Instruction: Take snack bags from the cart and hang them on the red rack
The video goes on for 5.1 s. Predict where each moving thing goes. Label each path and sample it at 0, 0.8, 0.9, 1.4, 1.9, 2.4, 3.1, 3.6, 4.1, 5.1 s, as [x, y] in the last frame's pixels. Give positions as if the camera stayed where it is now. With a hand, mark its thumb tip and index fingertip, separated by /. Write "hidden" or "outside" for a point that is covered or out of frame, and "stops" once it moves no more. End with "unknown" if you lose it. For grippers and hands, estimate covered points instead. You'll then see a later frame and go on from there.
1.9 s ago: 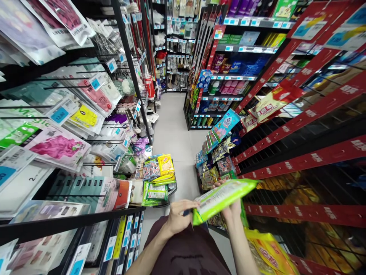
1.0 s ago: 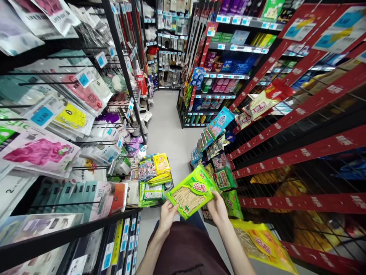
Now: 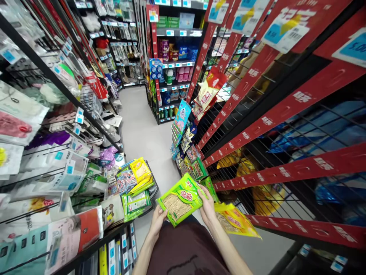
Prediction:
green snack bag: [181, 199] [207, 190] [208, 189] [220, 190] [218, 192] [218, 193] [217, 193] [216, 193] [218, 194] [215, 190]
left hand: [169, 209]/[167, 203] [201, 189]/[204, 188] [211, 188]/[213, 188] [221, 185]/[216, 185] [219, 193]/[216, 188] [223, 188]/[220, 185] [221, 188]/[221, 184] [219, 190]/[219, 186] [220, 190]/[219, 186] [217, 191]/[216, 186]
right hand: [198, 190]/[200, 185] [217, 193]/[215, 190] [218, 192]/[217, 189] [222, 192]/[219, 189] [225, 193]/[234, 187] [227, 190]/[226, 188] [225, 190]/[224, 188] [226, 190]/[223, 187] [224, 189]/[222, 190] [223, 186]/[220, 188]

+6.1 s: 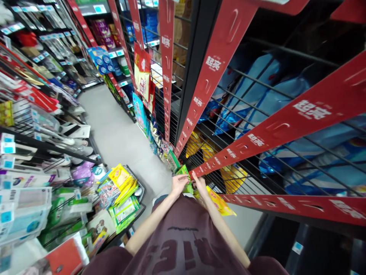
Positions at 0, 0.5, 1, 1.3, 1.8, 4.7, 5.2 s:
blue and white candy bag: [108, 192] [108, 192] [108, 192] [108, 192] [108, 192] hidden [111, 202]
right hand: [193, 174]/[191, 177] [192, 174]/[190, 176] [192, 175]/[191, 177] [191, 175]/[191, 179] [191, 191]/[191, 187] unknown

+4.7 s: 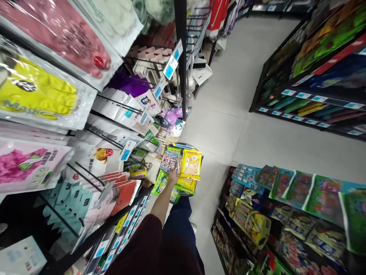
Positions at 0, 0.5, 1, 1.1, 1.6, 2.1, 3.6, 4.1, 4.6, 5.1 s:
blue and white candy bag: hidden [180, 222] outside outside outside outside outside hidden outside hidden

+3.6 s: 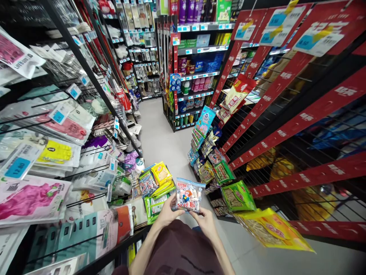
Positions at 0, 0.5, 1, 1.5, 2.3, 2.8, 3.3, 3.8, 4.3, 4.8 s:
blue and white candy bag: [189, 196] [193, 211] [193, 214] [193, 213] [196, 211] [195, 210] [187, 200] [178, 193] [180, 195] [181, 195]
left hand: [185, 211]/[180, 192] [190, 228]/[188, 201] [190, 236]/[189, 207] [192, 233]/[190, 204] [190, 230]/[188, 203] [190, 230]/[188, 203] [185, 216]/[180, 195] [181, 208]/[172, 191] [183, 213]/[173, 192] [183, 214]/[174, 193]
right hand: [190, 211]/[189, 209] [203, 200]/[200, 207] [199, 204]/[197, 201] [203, 202]/[198, 207] [204, 203]/[200, 201] [205, 201]/[200, 201] [203, 202]/[199, 200] [189, 212]/[189, 204] [188, 216]/[190, 207] [188, 215]/[189, 207]

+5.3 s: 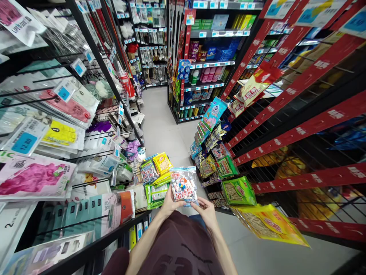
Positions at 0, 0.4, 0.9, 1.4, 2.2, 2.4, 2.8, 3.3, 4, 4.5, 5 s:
blue and white candy bag: [184, 186] [181, 189] [180, 190] [180, 191] [189, 192] [202, 196] [233, 192] [252, 194] [238, 169] [218, 157] [216, 154]
left hand: [186, 203]/[178, 182] [174, 185]/[176, 180] [171, 185]/[175, 182] [172, 185]/[177, 186] [190, 194]/[186, 184] [204, 199]/[199, 185] [240, 203]/[228, 184] [245, 206]/[239, 198] [224, 173]/[223, 172] [203, 158]/[203, 157] [202, 154]/[203, 155]
right hand: [192, 204]/[193, 197] [191, 206]/[193, 198] [189, 207]/[190, 200] [187, 206]/[188, 200] [194, 208]/[195, 201] [202, 211]/[201, 203] [232, 209]/[228, 200] [245, 210]/[242, 203] [233, 179]/[231, 176] [217, 158]/[217, 157] [224, 147]/[226, 144]

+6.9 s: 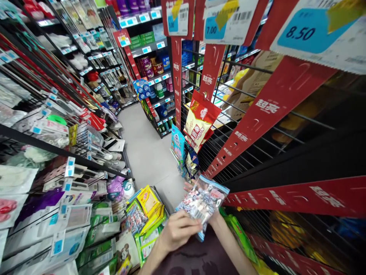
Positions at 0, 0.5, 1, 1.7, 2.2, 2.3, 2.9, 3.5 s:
blue and white candy bag: [202, 205] [203, 206] [201, 208] [200, 206] [196, 197] [192, 196] [198, 198] [200, 201]
left hand: [195, 229]/[204, 226] [203, 241]/[218, 242] [203, 242]/[215, 244] [202, 241]/[211, 241] [188, 221]/[193, 216] [182, 212]/[183, 207] [179, 204]/[177, 201] [192, 195]/[196, 189]
right hand: [203, 185]/[193, 181] [204, 186]/[188, 187] [199, 189]/[183, 189] [196, 189]/[182, 190] [198, 189]/[192, 191] [200, 189]/[196, 191] [208, 194]/[204, 197] [202, 200]/[197, 198]

